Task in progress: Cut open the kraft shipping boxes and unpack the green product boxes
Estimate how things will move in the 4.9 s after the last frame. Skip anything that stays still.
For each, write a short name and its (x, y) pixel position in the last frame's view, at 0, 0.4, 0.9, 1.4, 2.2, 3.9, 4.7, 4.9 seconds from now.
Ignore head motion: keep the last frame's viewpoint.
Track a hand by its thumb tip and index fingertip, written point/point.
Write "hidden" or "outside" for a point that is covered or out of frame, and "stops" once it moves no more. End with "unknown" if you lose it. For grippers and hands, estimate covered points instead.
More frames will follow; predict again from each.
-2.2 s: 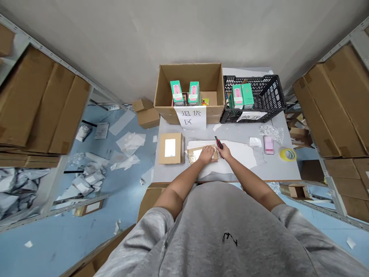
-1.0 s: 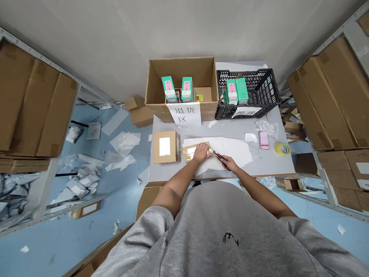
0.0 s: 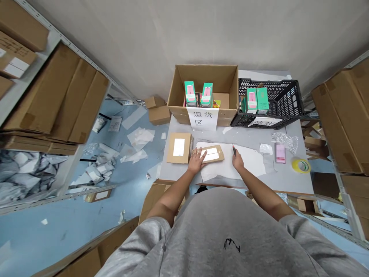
taped kraft shipping box: (210, 154) (214, 152) (215, 160) (216, 151) (215, 146) hidden (215, 146) (215, 146)
red and black utility knife: (234, 152) (235, 152) (238, 157) (238, 157) (239, 149) (233, 144) stops
left hand: (207, 164)/(207, 151) (208, 161)/(212, 150) (210, 151)/(207, 155) (209, 147)/(204, 139) (213, 149)/(200, 140) unknown
right hand: (232, 154)/(234, 148) (231, 160)/(236, 151) (223, 166)/(228, 153) (225, 144)/(227, 141) (236, 151)/(237, 146) (235, 146)/(231, 144) (224, 147)/(228, 145) (224, 147)/(228, 145)

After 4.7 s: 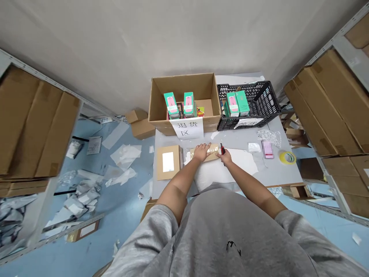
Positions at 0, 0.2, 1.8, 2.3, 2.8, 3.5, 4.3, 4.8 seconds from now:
taped kraft shipping box: (206, 153) (207, 153) (205, 156) (205, 156) (205, 157) (205, 159) (204, 160) (204, 162)
red and black utility knife: (223, 150) (222, 149) (219, 155) (224, 148) (226, 151) (227, 160) (225, 159) (223, 158)
left hand: (214, 151)/(211, 144) (214, 151)/(211, 144) (216, 149)/(215, 144) (219, 157)/(216, 147) (219, 161)/(215, 153) (220, 159)/(216, 154) (208, 149)/(194, 147) (203, 154)/(198, 147)
right hand: (215, 153)/(219, 150) (215, 153)/(219, 150) (218, 153)/(217, 154) (216, 150)/(221, 149) (222, 149)/(222, 149) (224, 161)/(222, 155) (221, 159)/(221, 153) (215, 162)/(221, 155)

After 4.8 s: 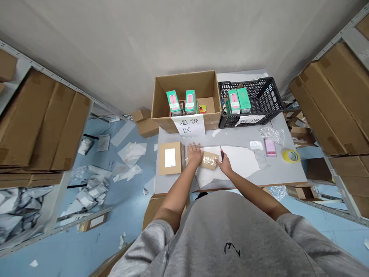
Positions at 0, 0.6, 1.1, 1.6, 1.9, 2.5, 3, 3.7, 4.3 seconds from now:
left hand: (204, 151)/(200, 144) (209, 157)/(208, 149) (209, 158)/(206, 148) (209, 156)/(206, 148) (208, 165)/(201, 149) (208, 165)/(202, 153) (209, 165)/(202, 154) (211, 156)/(210, 148) (217, 154)/(215, 145)
right hand: (216, 159)/(222, 153) (215, 160)/(222, 150) (215, 158)/(220, 150) (215, 156)/(219, 149) (218, 156)/(216, 151) (217, 158)/(214, 156) (227, 155)/(222, 153) (215, 155)/(221, 153) (220, 155)/(222, 158)

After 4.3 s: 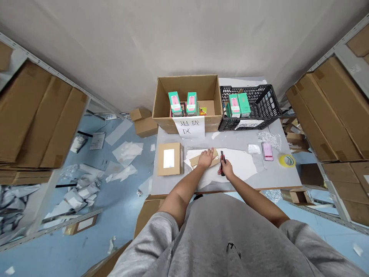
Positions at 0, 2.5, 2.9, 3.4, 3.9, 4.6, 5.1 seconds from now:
red and black utility knife: (223, 162) (222, 150) (223, 162) (224, 165) (224, 164) (226, 156) hidden
left hand: (215, 156)/(214, 148) (218, 163)/(213, 157) (219, 164)/(214, 158) (218, 164)/(215, 159) (218, 164)/(215, 159) (203, 170)/(200, 156) unknown
right hand: (219, 157)/(220, 161) (218, 151)/(220, 150) (224, 164)/(221, 158) (222, 164)/(221, 160) (224, 166)/(222, 161) (227, 162)/(228, 154) (215, 156)/(212, 154)

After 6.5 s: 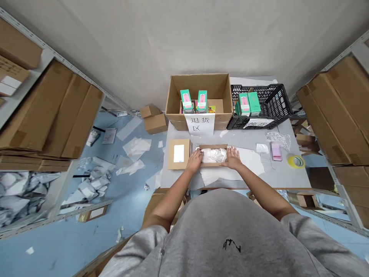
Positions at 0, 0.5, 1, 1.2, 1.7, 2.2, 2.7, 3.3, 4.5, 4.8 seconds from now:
clear plastic cushioning: (214, 155) (214, 155) (214, 155) (214, 155) (213, 154) (207, 153) (197, 154) stops
green product box: hidden hidden hidden hidden hidden (219, 156) (221, 155) (220, 155) (215, 143) (212, 141)
left hand: (203, 160)/(204, 151) (208, 169)/(204, 148) (206, 167)/(207, 146) (208, 164)/(206, 146) (216, 160)/(223, 154) (211, 159)/(212, 158) (222, 158)/(221, 153) (219, 159)/(221, 153) (215, 148)/(210, 139) (213, 147)/(204, 139)
right hand: (218, 163)/(228, 147) (218, 167)/(223, 145) (221, 166)/(219, 145) (220, 165)/(219, 145) (218, 165)/(221, 145) (218, 165)/(220, 145) (218, 164)/(223, 144) (220, 164)/(224, 145) (216, 150)/(220, 136) unknown

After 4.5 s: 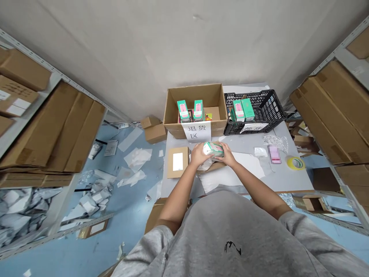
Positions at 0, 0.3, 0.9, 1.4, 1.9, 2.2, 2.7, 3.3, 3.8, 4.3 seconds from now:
left hand: (213, 154)/(208, 145) (211, 153)/(202, 146) (212, 150)/(208, 142) (209, 147)/(210, 142) (203, 141)/(208, 142) (205, 142)/(208, 143) (208, 143)/(209, 141) (206, 141)/(211, 144) (203, 141)/(206, 140) (214, 146)/(206, 134)

